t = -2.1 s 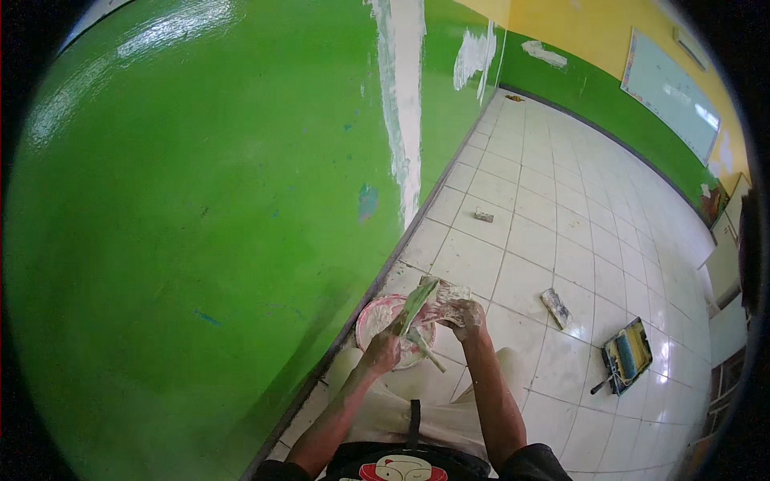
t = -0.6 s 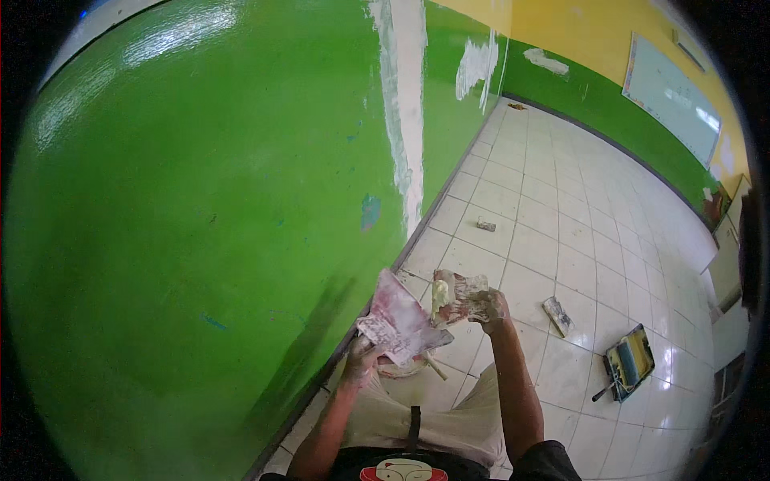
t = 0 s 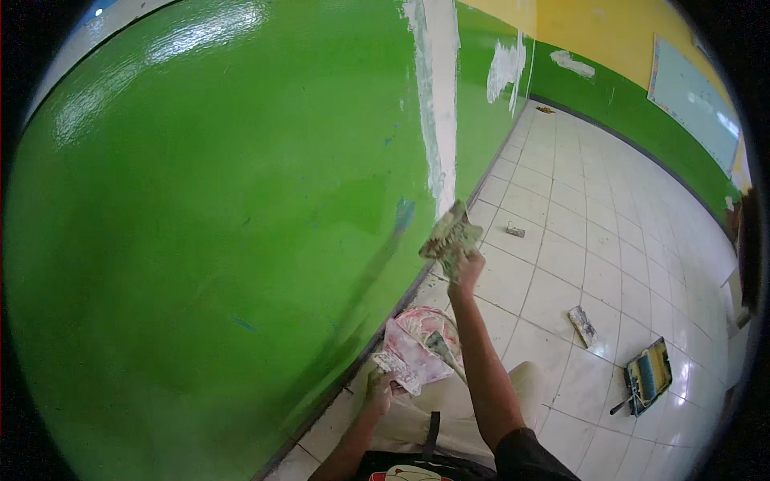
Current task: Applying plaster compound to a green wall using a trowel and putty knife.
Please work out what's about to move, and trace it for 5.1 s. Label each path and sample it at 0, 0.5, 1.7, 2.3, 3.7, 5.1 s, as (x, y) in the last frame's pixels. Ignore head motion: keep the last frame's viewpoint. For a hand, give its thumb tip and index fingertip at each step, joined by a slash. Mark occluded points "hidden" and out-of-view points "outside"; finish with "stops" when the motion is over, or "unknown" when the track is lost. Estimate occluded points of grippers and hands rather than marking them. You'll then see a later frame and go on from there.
wide pink plastic scraper: (409, 360) (384, 373) (413, 335) (383, 355) (374, 367) (370, 370)
plaster-caked red putty scraper: (451, 238) (373, 243) (456, 334) (448, 237) (391, 289) (364, 285)
left hand: (391, 372)/(394, 364) (379, 380)/(385, 376) (394, 340)/(398, 329) (357, 367)/(362, 352) (351, 374)/(363, 365) (356, 375)/(360, 366)
right hand: (454, 246)/(450, 244) (373, 272)/(376, 265) (476, 350)/(465, 336) (447, 252)/(444, 249) (411, 300)/(399, 284) (381, 299)/(374, 290)

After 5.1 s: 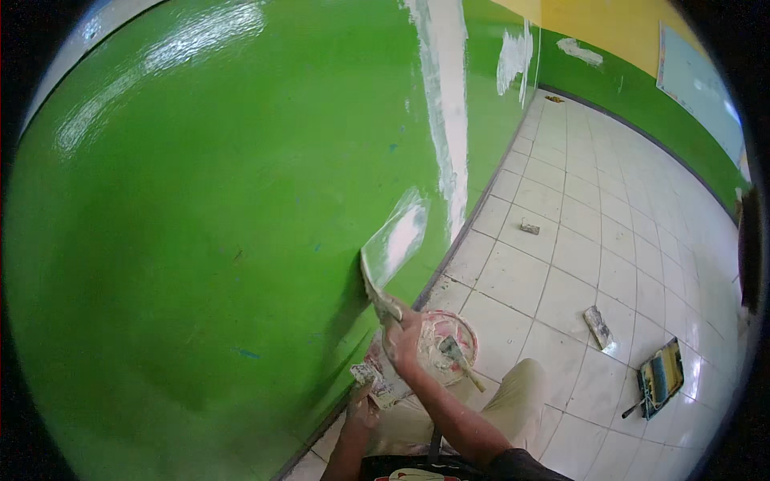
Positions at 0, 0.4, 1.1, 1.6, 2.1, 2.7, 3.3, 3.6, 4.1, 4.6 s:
wide pink plastic scraper: (384, 376) (387, 375) (405, 369) (397, 374) (401, 371) (410, 358) (408, 358) (398, 352) (438, 359) (414, 369)
plaster-caked red putty scraper: (377, 293) (438, 265) (415, 146) (428, 269) (395, 130) (458, 348) (457, 355) (491, 334) (469, 355) (469, 286)
left hand: (370, 381)/(374, 371) (375, 382)/(382, 369) (381, 378)/(385, 363) (373, 384)/(379, 368) (381, 379)/(388, 365) (387, 372)/(391, 357) (390, 371)/(392, 356) (386, 370)/(386, 356) (423, 390)/(423, 373) (408, 384)/(403, 376)
right hand: (394, 308)/(387, 299) (462, 246)/(452, 245) (452, 128)/(438, 130) (447, 246)/(436, 249) (445, 111)/(431, 105) (483, 368)/(479, 355) (477, 365)/(462, 358) (503, 347)/(500, 340) (487, 349)/(478, 350) (502, 292)/(487, 285)

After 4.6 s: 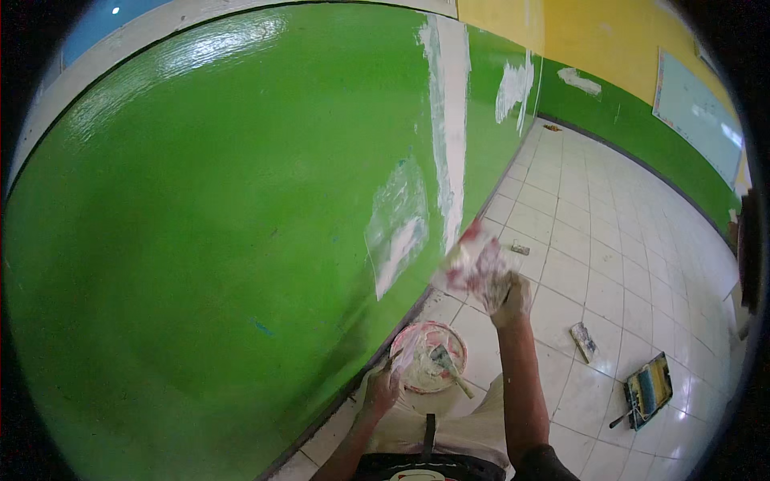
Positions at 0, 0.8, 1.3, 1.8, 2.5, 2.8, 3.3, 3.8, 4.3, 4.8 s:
wide pink plastic scraper: (405, 358) (398, 352) (391, 358) (399, 357) (400, 374) (401, 363) (390, 365) (380, 389) (390, 362) (387, 372)
plaster-caked red putty scraper: (474, 263) (422, 216) (416, 164) (459, 186) (340, 295) (451, 160) (413, 216) (335, 270) (409, 235) (413, 310)
left hand: (398, 374)/(393, 366) (388, 370)/(387, 369) (380, 374)/(381, 369) (389, 375)/(387, 368) (385, 374)/(382, 368) (385, 375)/(383, 368) (378, 378)/(377, 373) (376, 379)/(375, 371) (378, 377)/(375, 368) (372, 375)/(374, 358)
right hand: (507, 271)/(492, 263) (443, 233)/(439, 226) (413, 187)/(413, 176) (466, 197)/(463, 195) (385, 305)/(365, 292) (448, 185)/(447, 176) (426, 246)/(423, 238) (352, 317)/(341, 286) (408, 262)/(407, 258) (440, 341)/(438, 335)

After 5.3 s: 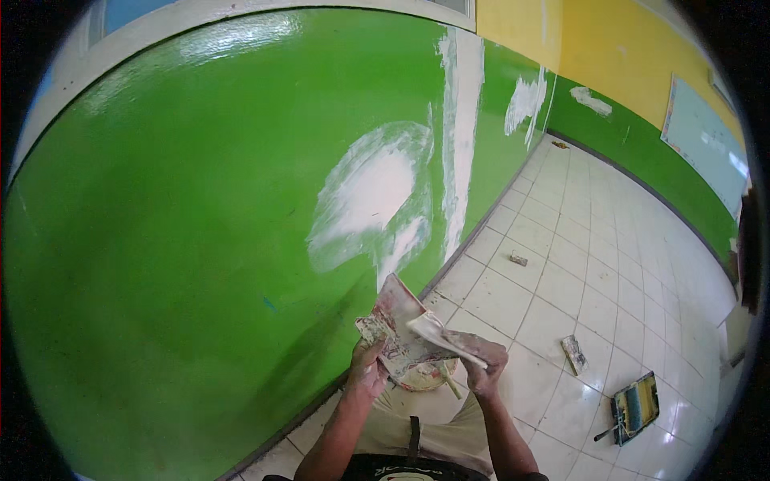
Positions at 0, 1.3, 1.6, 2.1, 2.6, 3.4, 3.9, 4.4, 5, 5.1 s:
wide pink plastic scraper: (399, 329) (435, 329) (397, 356) (335, 374) (343, 372) (341, 374) (333, 379) (336, 379) (339, 380) (340, 372)
plaster-caked red putty scraper: (445, 338) (473, 334) (487, 286) (447, 143) (444, 166) (370, 202) (364, 181) (393, 208) (362, 261) (364, 229)
left hand: (382, 340)/(385, 327) (405, 357)/(421, 335) (391, 368)/(391, 350) (332, 398)/(330, 396) (332, 399)/(333, 398) (336, 397)/(333, 393) (325, 403)/(325, 398) (328, 402)/(325, 396) (330, 393)/(328, 387) (330, 388)/(329, 383)
right hand: (469, 353)/(460, 342) (490, 336)/(479, 329) (504, 293)/(493, 284) (444, 161)/(448, 154) (434, 190)/(433, 183) (394, 243)/(389, 218) (392, 223)/(379, 191) (404, 240)/(397, 209) (370, 296)/(363, 274) (370, 276)/(363, 250)

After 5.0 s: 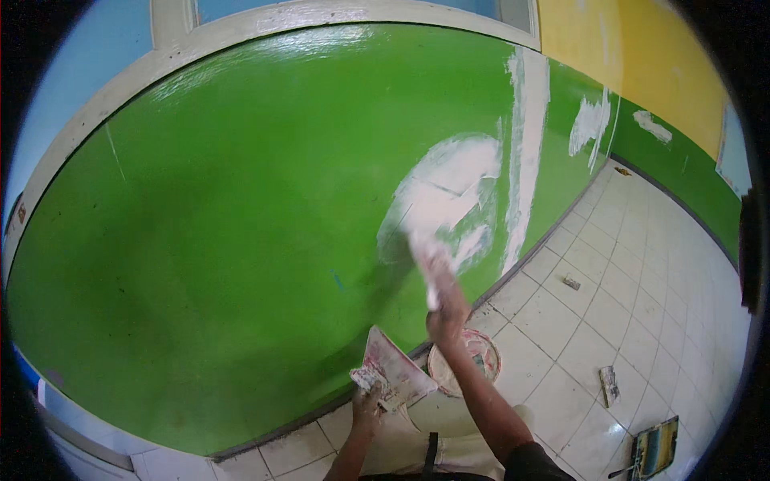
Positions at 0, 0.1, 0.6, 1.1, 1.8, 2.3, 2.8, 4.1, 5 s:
wide pink plastic scraper: (391, 372) (394, 365) (385, 343) (322, 306) (401, 354) (456, 344) (462, 352) (427, 348) (403, 336)
plaster-caked red putty scraper: (431, 265) (436, 237) (516, 214) (440, 248) (494, 318) (507, 360) (510, 350) (535, 153) (518, 151)
left hand: (380, 382)/(379, 377) (381, 377)/(381, 374) (366, 358)/(370, 356) (296, 330)/(300, 324) (377, 364)/(378, 345) (435, 351)/(437, 339) (457, 363)/(461, 346) (419, 361)/(415, 360) (393, 353)/(390, 351)
right hand: (434, 296)/(430, 276) (436, 279)/(433, 255) (509, 231)/(508, 235) (442, 279)/(444, 260) (508, 348)/(510, 330) (522, 379)/(517, 366) (528, 363)/(520, 350) (539, 181)/(537, 178) (525, 146)/(520, 144)

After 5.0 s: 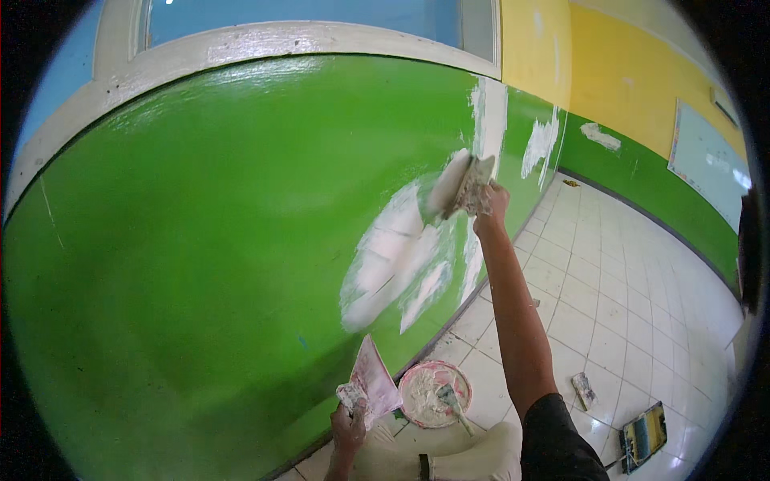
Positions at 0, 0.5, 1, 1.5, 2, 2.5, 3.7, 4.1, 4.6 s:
wide pink plastic scraper: (369, 384) (373, 386) (371, 390) (372, 392) (369, 413) (393, 390) (380, 398) (366, 405) (341, 416)
plaster-caked red putty scraper: (473, 186) (492, 160) (451, 206) (406, 254) (359, 310) (445, 353) (479, 207) (444, 244) (389, 301)
left hand: (362, 402)/(359, 399) (365, 405)/(361, 401) (363, 410)/(362, 408) (364, 410)/(364, 409) (366, 410)/(360, 404) (374, 402)/(373, 393) (360, 410)/(357, 396) (346, 417)/(346, 404) (318, 433)/(314, 412)
right hand: (480, 180)/(475, 178) (498, 178)/(498, 166) (458, 239)/(456, 210) (408, 279)/(409, 257) (364, 342)/(362, 318) (464, 375)/(454, 368) (480, 228)/(478, 220) (446, 272)/(447, 250) (392, 330)/(392, 311)

